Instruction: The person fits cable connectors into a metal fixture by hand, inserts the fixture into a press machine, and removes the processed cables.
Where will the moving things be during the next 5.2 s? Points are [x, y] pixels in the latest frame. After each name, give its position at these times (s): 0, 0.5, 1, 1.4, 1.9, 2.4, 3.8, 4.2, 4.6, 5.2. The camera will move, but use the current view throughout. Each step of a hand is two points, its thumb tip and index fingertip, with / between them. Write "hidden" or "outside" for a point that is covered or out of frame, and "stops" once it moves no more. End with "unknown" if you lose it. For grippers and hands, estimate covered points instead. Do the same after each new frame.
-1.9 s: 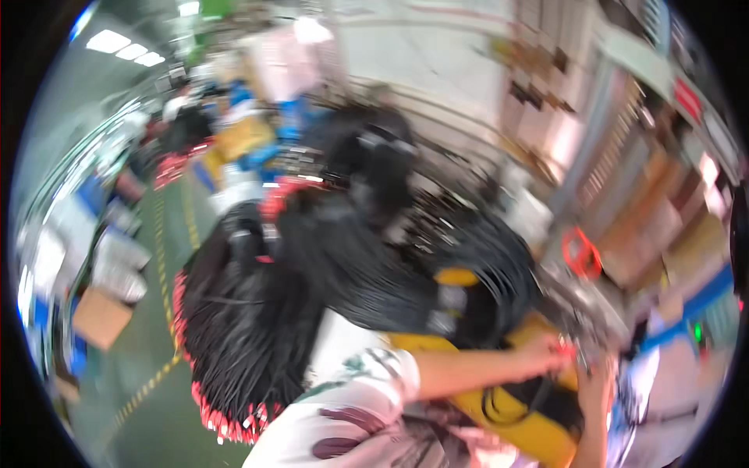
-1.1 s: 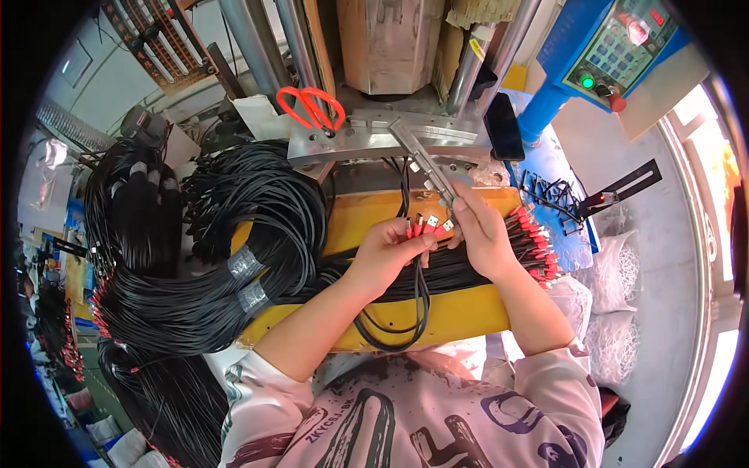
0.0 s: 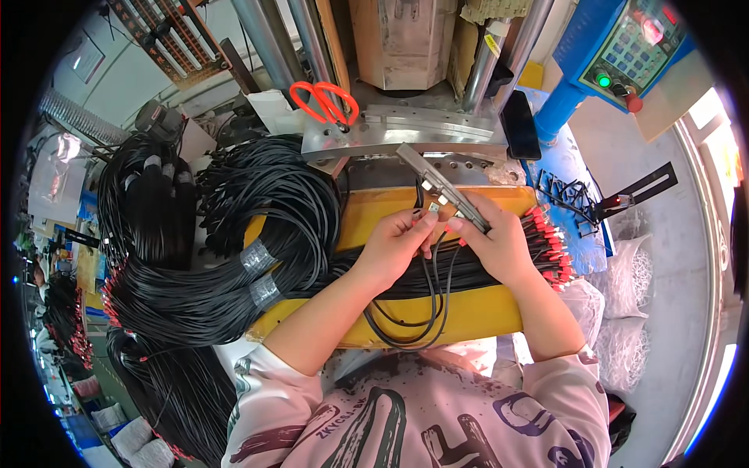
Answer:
metal fixture bar: [444, 188] [436, 192] [445, 189] [450, 198] [475, 230] [475, 230] [474, 201] hidden hidden hidden
small bunch of black cables with red plugs: [435, 298] [412, 317] [410, 325] [418, 327] [415, 329] [415, 329] [472, 268] [423, 220] [428, 218] [423, 211]
small bunch of black cables with red plugs: [419, 197] [419, 197] [419, 197] [419, 197] [389, 167] [374, 169] hidden hidden hidden hidden
left hand: [433, 214]/[445, 227] [420, 212]/[431, 216] [434, 195]/[436, 212] [434, 192]/[437, 204] [433, 170]/[435, 176] [424, 159]/[433, 155] [478, 304]/[467, 295] [445, 153]/[431, 165] [430, 146]/[408, 135] [415, 129]/[381, 102]
right hand: [457, 225]/[458, 196] [455, 224]/[454, 208] [461, 211]/[467, 191] [473, 220]/[477, 207] [474, 175]/[470, 163] [453, 114]/[448, 117] [521, 224]/[520, 217] [451, 108]/[454, 94] [438, 106]/[441, 94] [418, 111]/[422, 102]

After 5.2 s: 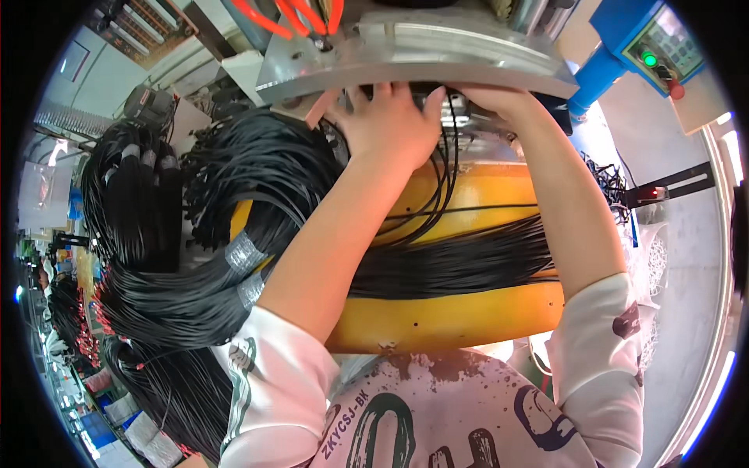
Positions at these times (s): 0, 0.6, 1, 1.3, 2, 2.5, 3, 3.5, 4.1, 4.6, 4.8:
small bunch of black cables with red plugs: hidden hidden hidden hidden hidden hidden [451, 208] [447, 215] [442, 298] [451, 306] [446, 295]
left hand: [432, 95]/[390, 64] [392, 347]/[412, 314] [338, 324]/[363, 296] [333, 328]/[353, 301] [461, 343]/[471, 300] [478, 223]/[473, 203] [425, 243]/[416, 226] [415, 225]/[416, 217] [477, 270]/[481, 277] [496, 257]/[501, 264] [476, 234]/[483, 236]
right hand: [435, 74]/[438, 65] [496, 358]/[483, 332] [539, 308]/[535, 290] [522, 309]/[518, 289] [485, 324]/[479, 304] [502, 365]/[489, 344] [497, 271]/[497, 255] [516, 236]/[525, 218] [483, 246]/[468, 230] [496, 200]/[474, 179] [480, 196]/[457, 181]

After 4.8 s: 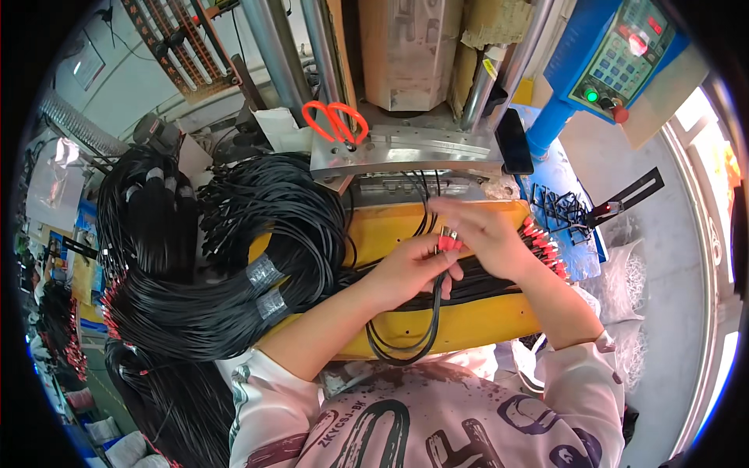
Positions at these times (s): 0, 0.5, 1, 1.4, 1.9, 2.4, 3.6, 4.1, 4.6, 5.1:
metal fixture bar: hidden [451, 208] [435, 183] [443, 203] [435, 216] [454, 208] [453, 254] [453, 254] [453, 254] [471, 205]
small bunch of black cables with red plugs: [433, 316] [432, 306] [435, 309] [430, 310] [432, 311] [437, 307] [429, 318] [429, 318] [429, 318] [479, 251]
left hand: [452, 254]/[459, 257] [439, 239]/[441, 229] [450, 243]/[452, 239] [442, 239]/[447, 242] [434, 237]/[440, 235] [419, 229]/[426, 222] [434, 151]/[438, 158] [438, 254]/[443, 247] [388, 254]/[379, 255] [489, 304]/[485, 284]
right hand: [454, 224]/[436, 215] [477, 228]/[485, 219] [460, 221]/[452, 204] [451, 240]/[455, 208] [452, 246]/[458, 224] [459, 248]/[465, 219] [466, 138]/[465, 132] [454, 163]/[459, 154] [440, 197]/[441, 186] [512, 216]/[510, 219]

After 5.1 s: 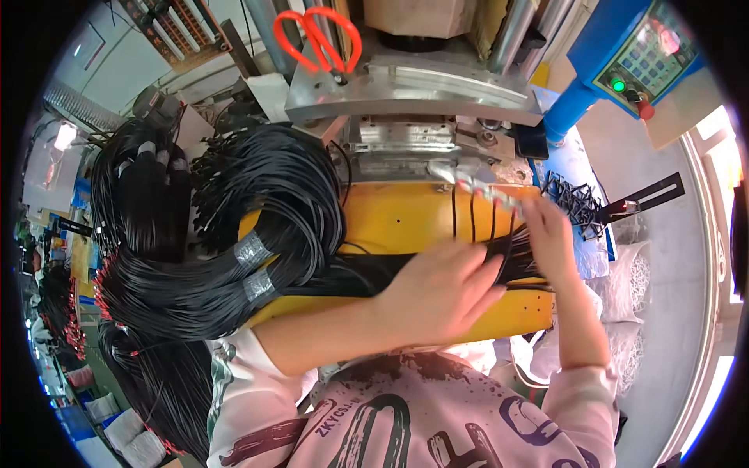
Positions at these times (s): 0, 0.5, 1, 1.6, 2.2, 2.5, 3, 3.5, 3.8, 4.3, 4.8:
small bunch of black cables with red plugs: [486, 240] [435, 220] [443, 212] [429, 194] stops
small bunch of black cables with red plugs: hidden hidden hidden hidden hidden hidden [450, 234] [455, 219] [464, 221] [449, 273] [433, 317]
left hand: [492, 299]/[489, 277] [448, 143]/[427, 135] [439, 163]/[406, 122] [337, 320]/[360, 292] [365, 315]/[380, 286] [502, 271]/[481, 249] [433, 254]/[434, 238] [433, 232]/[430, 225] [430, 231]/[432, 221] [450, 243]/[438, 222] [486, 297]/[499, 289]
right hand: [523, 203]/[520, 207] [449, 105]/[455, 91] [450, 118]/[457, 101] [494, 312]/[490, 289] [485, 314]/[478, 296] [487, 283]/[492, 280] [474, 250]/[471, 225] [541, 236]/[547, 207] [489, 267]/[502, 228] [494, 237]/[502, 227] [509, 235]/[509, 217]

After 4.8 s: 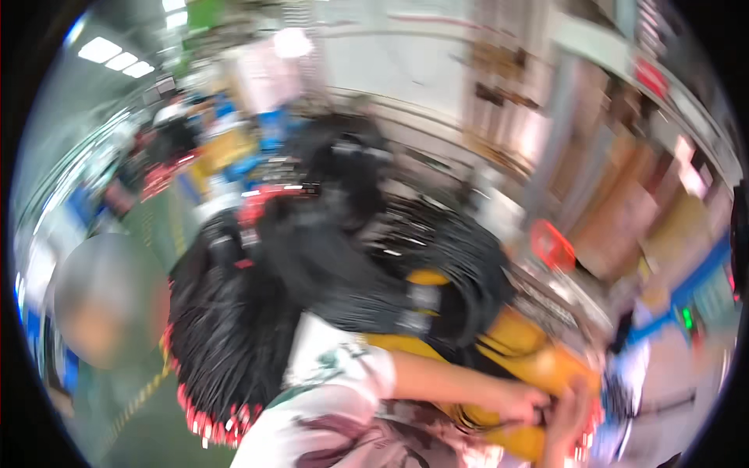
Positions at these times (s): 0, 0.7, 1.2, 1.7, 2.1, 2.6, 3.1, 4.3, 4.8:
metal fixture bar: hidden [560, 359] [561, 325] [569, 334] [556, 331] [561, 338] [553, 345] [550, 344] [558, 353]
small bunch of black cables with red plugs: [486, 421] [486, 409] [479, 410] [488, 414] [487, 416] [486, 414] [490, 415] [491, 410] [497, 409]
left hand: [532, 424]/[541, 424] [537, 363]/[543, 358] [541, 373]/[543, 373] [540, 374]/[543, 375] [540, 379]/[540, 381] [543, 370]/[542, 374] [544, 351]/[543, 365] [534, 349]/[541, 343] [539, 349]/[544, 346]
right hand: [569, 391]/[575, 380] [562, 370]/[566, 371] [564, 359]/[565, 343] [565, 363]/[571, 346] [562, 367]/[564, 350] [556, 368]/[570, 349] [552, 371]/[565, 355] [556, 375]/[564, 361] [556, 377]/[563, 364]

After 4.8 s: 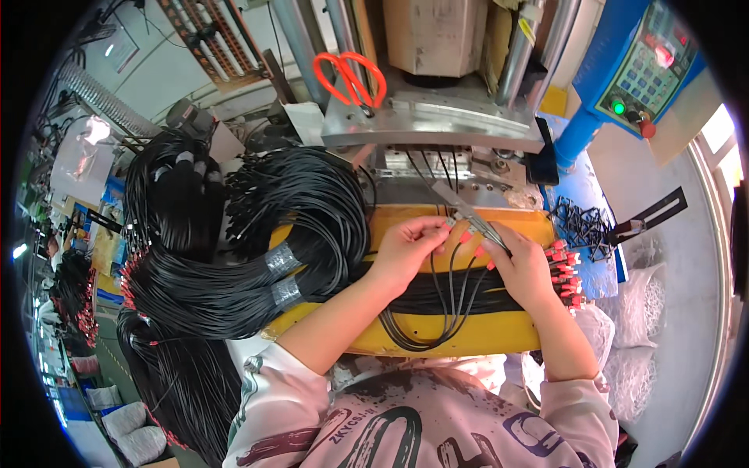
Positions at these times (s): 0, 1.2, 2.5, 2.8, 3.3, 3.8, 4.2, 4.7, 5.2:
metal fixture bar: [472, 218] [500, 241] [487, 242] [468, 142] hidden hidden hidden hidden hidden
small bunch of black cables with red plugs: [435, 172] [438, 229] hidden hidden hidden hidden hidden hidden hidden
small bunch of black cables with red plugs: [452, 307] [465, 308] [446, 338] [409, 241] [433, 241] [434, 229] [435, 217] stops
left hand: [443, 227]/[449, 220] [453, 163]/[456, 169] [470, 303]/[468, 294] [499, 202]/[489, 205] [445, 155]/[417, 138] [469, 243]/[455, 213] [356, 346]/[367, 309] [342, 335]/[353, 299] [384, 340]/[395, 302]
right hand: [486, 246]/[486, 226] [493, 131]/[491, 130] [521, 274]/[524, 264] [489, 152]/[488, 144] [450, 142]/[453, 121] [463, 134]/[470, 123] [494, 327]/[494, 304] [496, 333]/[502, 307] [490, 332]/[496, 309]

